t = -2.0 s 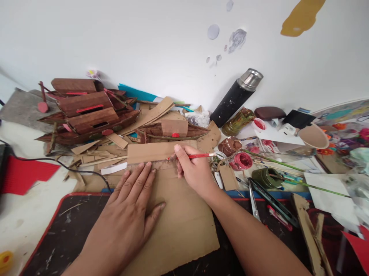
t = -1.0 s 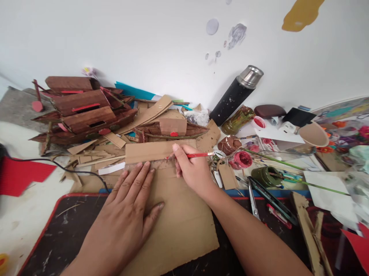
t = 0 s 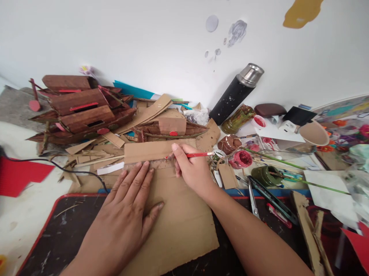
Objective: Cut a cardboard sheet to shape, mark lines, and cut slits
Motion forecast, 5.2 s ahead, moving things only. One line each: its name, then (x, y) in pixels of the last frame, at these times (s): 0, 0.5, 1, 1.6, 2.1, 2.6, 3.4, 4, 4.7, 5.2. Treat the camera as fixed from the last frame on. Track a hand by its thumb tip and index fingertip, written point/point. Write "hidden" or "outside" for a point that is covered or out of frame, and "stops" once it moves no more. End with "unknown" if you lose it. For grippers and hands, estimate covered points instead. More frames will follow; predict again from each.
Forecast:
red pencil: (190, 156) (191, 155) (190, 155) (190, 156) (192, 154) (198, 157) (198, 157) (198, 159) (196, 159) (199, 155)
clear plastic ruler: (160, 163) (160, 163) (160, 163) (160, 163) (161, 163) (162, 163) (163, 154) stops
left hand: (161, 203)/(154, 167) (161, 203)/(155, 167) (161, 203)/(154, 167) (161, 203)/(155, 168) (161, 202)/(155, 167) (159, 200)/(156, 167) (162, 184)/(154, 156) stops
right hand: (173, 143)/(173, 161) (173, 144)/(174, 162) (174, 143)/(173, 160) (173, 144)/(172, 160) (175, 141)/(174, 158) (182, 142)/(176, 157) (182, 143)/(176, 158) (180, 145)/(175, 160) (179, 145)/(174, 161) (182, 141)/(177, 156)

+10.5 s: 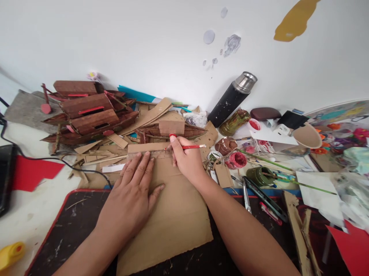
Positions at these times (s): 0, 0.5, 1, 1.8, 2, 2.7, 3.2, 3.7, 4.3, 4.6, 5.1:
red pencil: (186, 147) (187, 147) (186, 147) (189, 150) (192, 156) (205, 200) (216, 198) (201, 188) (201, 188) (201, 188) (217, 198)
clear plastic ruler: (159, 153) (159, 154) (159, 154) (159, 160) (164, 165) (168, 168) (167, 166) (166, 171) (162, 171) (169, 182) (210, 202)
scissors with red and yellow handles: (247, 206) (247, 206) (247, 206) (247, 206) (247, 206) (247, 206) (247, 206) (247, 206) (239, 212) (237, 212) (240, 227)
left hand: (162, 185)/(154, 157) (162, 185)/(154, 157) (161, 185)/(154, 156) (160, 181)/(158, 163) (160, 180)/(158, 164) (154, 176)/(156, 174) (143, 177)/(150, 172) (151, 180)/(149, 177) (150, 180)/(149, 171) (161, 193)/(158, 184) (205, 216)/(206, 202)
right hand: (170, 136)/(170, 151) (172, 135)/(171, 151) (170, 135)/(170, 151) (175, 137)/(170, 150) (178, 142)/(171, 154) (191, 190)/(190, 193) (218, 191)/(208, 181) (236, 202)/(232, 192) (240, 234)/(238, 213) (239, 236)/(236, 219) (240, 258)/(239, 247)

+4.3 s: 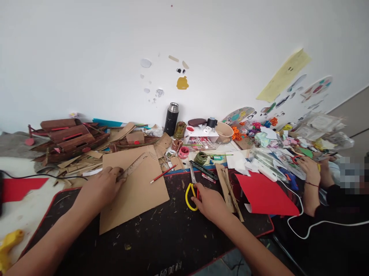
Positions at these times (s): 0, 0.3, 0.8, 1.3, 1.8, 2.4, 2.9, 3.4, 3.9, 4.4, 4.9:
red pencil: (163, 174) (163, 174) (174, 177) (191, 179) stops
clear plastic ruler: (131, 167) (137, 172) (168, 180) (184, 182) stops
scissors with red and yellow handles: (194, 186) (193, 187) (191, 190) (174, 187) (154, 194) (157, 191) (162, 188) (158, 191) (156, 192) (154, 195) (152, 196)
left hand: (123, 176)/(122, 174) (132, 183)/(130, 181) (167, 191)/(169, 185) (164, 180)/(170, 184) (153, 190)/(153, 185) (154, 187)/(153, 182) (114, 174)/(110, 169) (110, 172)/(104, 166) (111, 167)/(109, 167) (104, 178)/(100, 180) (109, 154)/(104, 155)
right hand: (195, 198)/(194, 187) (195, 200)/(193, 192) (190, 206)/(190, 202) (171, 204)/(173, 202) (152, 209)/(158, 209) (154, 203)/(155, 193) (160, 192)/(157, 197) (157, 196)/(150, 198) (155, 197)/(150, 204) (151, 201)/(147, 205) (149, 203)/(146, 204)

